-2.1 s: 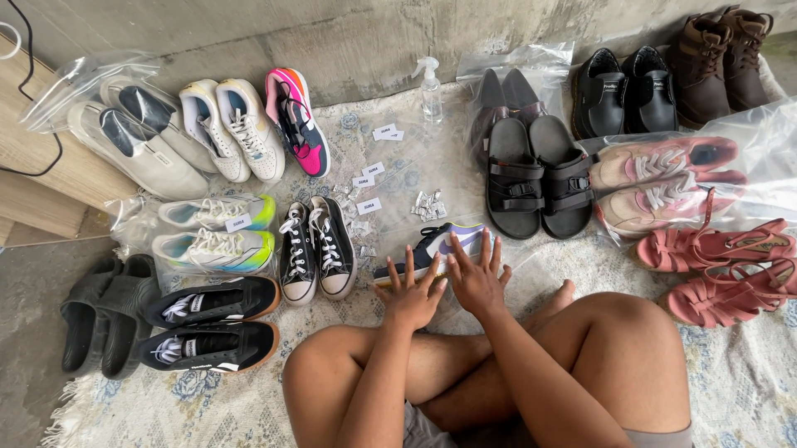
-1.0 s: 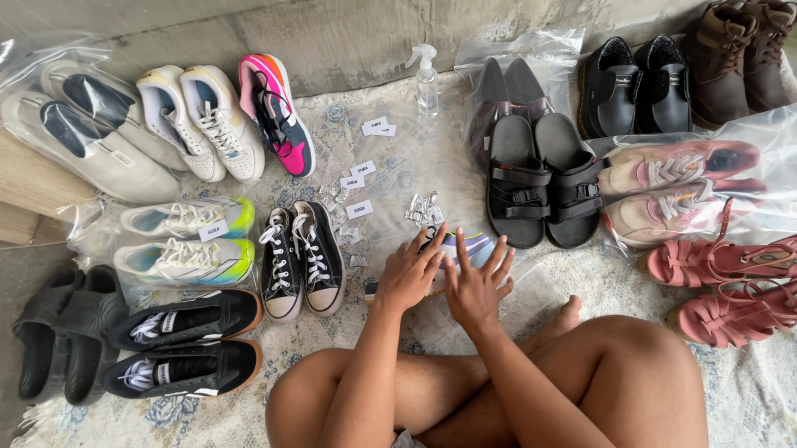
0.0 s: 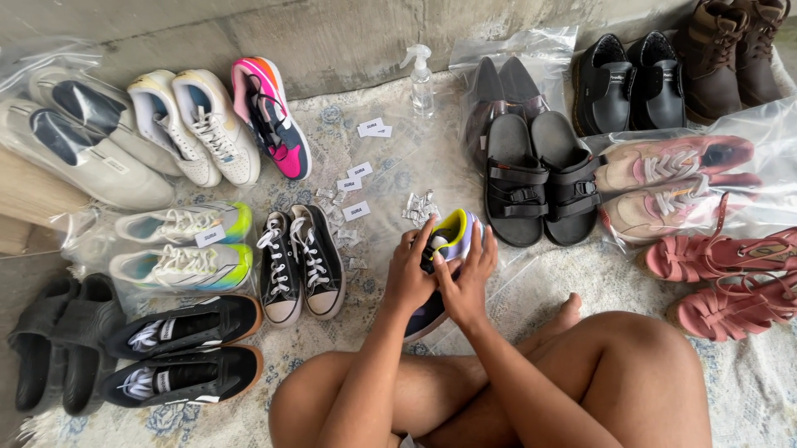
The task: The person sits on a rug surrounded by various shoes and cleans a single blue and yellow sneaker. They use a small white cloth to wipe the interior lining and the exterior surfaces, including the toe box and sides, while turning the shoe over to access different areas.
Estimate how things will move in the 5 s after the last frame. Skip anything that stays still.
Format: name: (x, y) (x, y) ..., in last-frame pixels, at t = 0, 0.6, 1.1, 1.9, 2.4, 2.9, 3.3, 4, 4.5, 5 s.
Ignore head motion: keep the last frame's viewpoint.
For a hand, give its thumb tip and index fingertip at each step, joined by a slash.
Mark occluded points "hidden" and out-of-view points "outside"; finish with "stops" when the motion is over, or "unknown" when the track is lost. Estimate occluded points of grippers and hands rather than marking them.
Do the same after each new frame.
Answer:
blue and purple sneaker with yellow collar: (438, 271) (433, 274) (435, 274) (430, 271) (438, 270) (428, 267) (425, 260) (421, 253) (422, 264) (420, 272)
left hand: (454, 263)/(434, 216) (439, 259)/(421, 232) (436, 277)/(421, 246) (433, 283)/(426, 259) (449, 297)/(405, 254) (440, 274)/(398, 254) (449, 282)/(417, 238) (444, 265)/(405, 232) (446, 277)/(403, 245) (444, 281)/(397, 252)
right hand: (432, 258)/(477, 223) (437, 252)/(438, 220) (438, 284)/(439, 253) (446, 294)/(436, 272) (457, 293)/(460, 254) (437, 271)/(446, 252) (426, 242)/(439, 227) (470, 236)/(472, 226) (460, 234)/(432, 206) (405, 241)/(384, 215)

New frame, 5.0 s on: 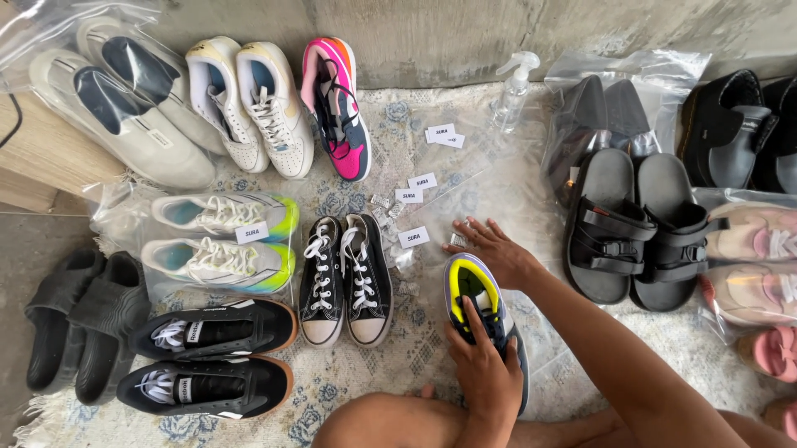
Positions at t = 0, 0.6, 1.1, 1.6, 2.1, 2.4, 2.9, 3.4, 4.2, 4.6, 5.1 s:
blue and purple sneaker with yellow collar: (486, 326) (487, 321) (495, 318) (500, 314) (497, 314) (502, 317) (499, 314) (506, 332) stops
small white sachet: (408, 286) (408, 286) (408, 286) (408, 286) (408, 286) (408, 286) (405, 295) (477, 264) (525, 302) (525, 285) (521, 275)
bunch of small white sachets: (462, 234) (433, 198) (425, 159) (436, 157) stops
white printed paper label: (422, 182) (417, 182) (400, 158) stops
left hand: (513, 342)/(464, 301) (515, 346)/(472, 305) (528, 350)/(482, 304) (529, 339)/(487, 298) (527, 335)/(486, 294) (531, 327)/(484, 289) (528, 336)/(484, 305) (491, 329)/(471, 296) (525, 303)/(525, 302) (517, 281)/(509, 277) (523, 276)/(512, 264)
right hand: (463, 278)/(444, 246) (433, 222)/(414, 201) (410, 192)/(397, 162) (399, 252)/(376, 219) (402, 228)/(378, 215) (417, 270)/(398, 233) (407, 298)/(412, 292) (473, 271)/(484, 280) (530, 306)/(524, 305) (523, 287)/(514, 276) (525, 273)/(520, 275)

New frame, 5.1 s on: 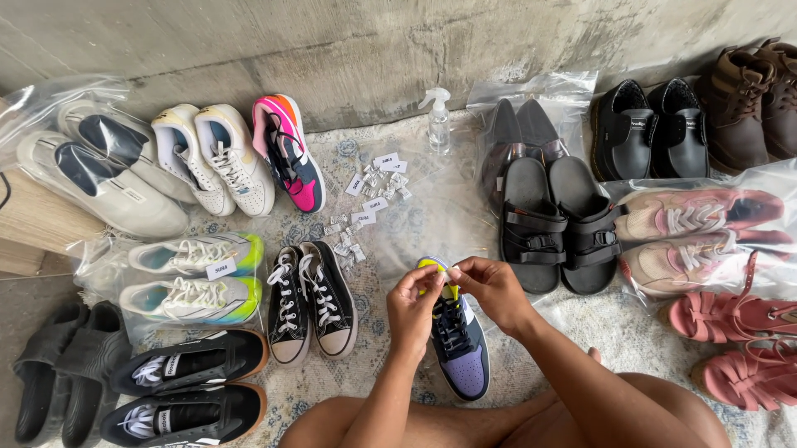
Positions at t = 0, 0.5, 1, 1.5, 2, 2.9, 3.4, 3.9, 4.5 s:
left hand: (445, 275)/(438, 266) (434, 273)/(439, 277) (433, 272)/(439, 273) (437, 272)/(433, 260) (439, 273)/(429, 255) (444, 276)/(446, 276) (436, 272)/(437, 281) (443, 277)/(445, 291) (437, 271)/(439, 274)
right hand: (450, 272)/(448, 275) (451, 267)/(448, 290) (452, 268)/(451, 292) (454, 272)/(447, 275) (455, 278)/(451, 268) (456, 268)/(454, 267) (445, 288)/(442, 292) (452, 268)/(450, 274) (453, 266)/(447, 277)

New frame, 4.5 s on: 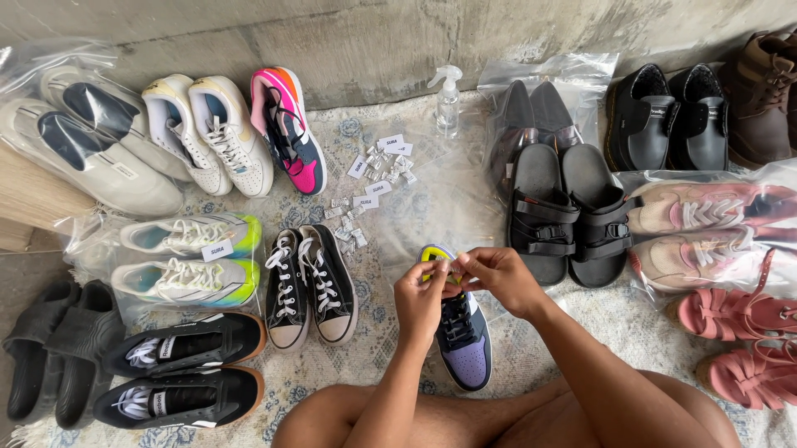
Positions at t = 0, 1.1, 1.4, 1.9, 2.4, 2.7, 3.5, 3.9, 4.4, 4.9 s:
blue and purple sneaker with yellow collar: (460, 321) (458, 322) (459, 323) (460, 325) (460, 324) (460, 324) (458, 333) (456, 330) (458, 324) (463, 340)
left hand: (443, 261)/(444, 263) (453, 286)/(446, 284) (458, 293)/(448, 287) (458, 299)/(452, 292) (457, 299)/(454, 291) (457, 298)/(454, 290) (434, 287)/(415, 259) (449, 292)/(428, 260) (471, 356)/(455, 335) (461, 309)/(428, 268)
right hand: (459, 256)/(453, 267) (460, 266)/(453, 259) (457, 270)/(454, 266) (456, 267)/(458, 267) (458, 267)/(456, 269) (460, 275)/(450, 274) (456, 283)/(469, 248) (460, 297)/(474, 259) (477, 350)/(500, 305) (469, 309)/(486, 268)

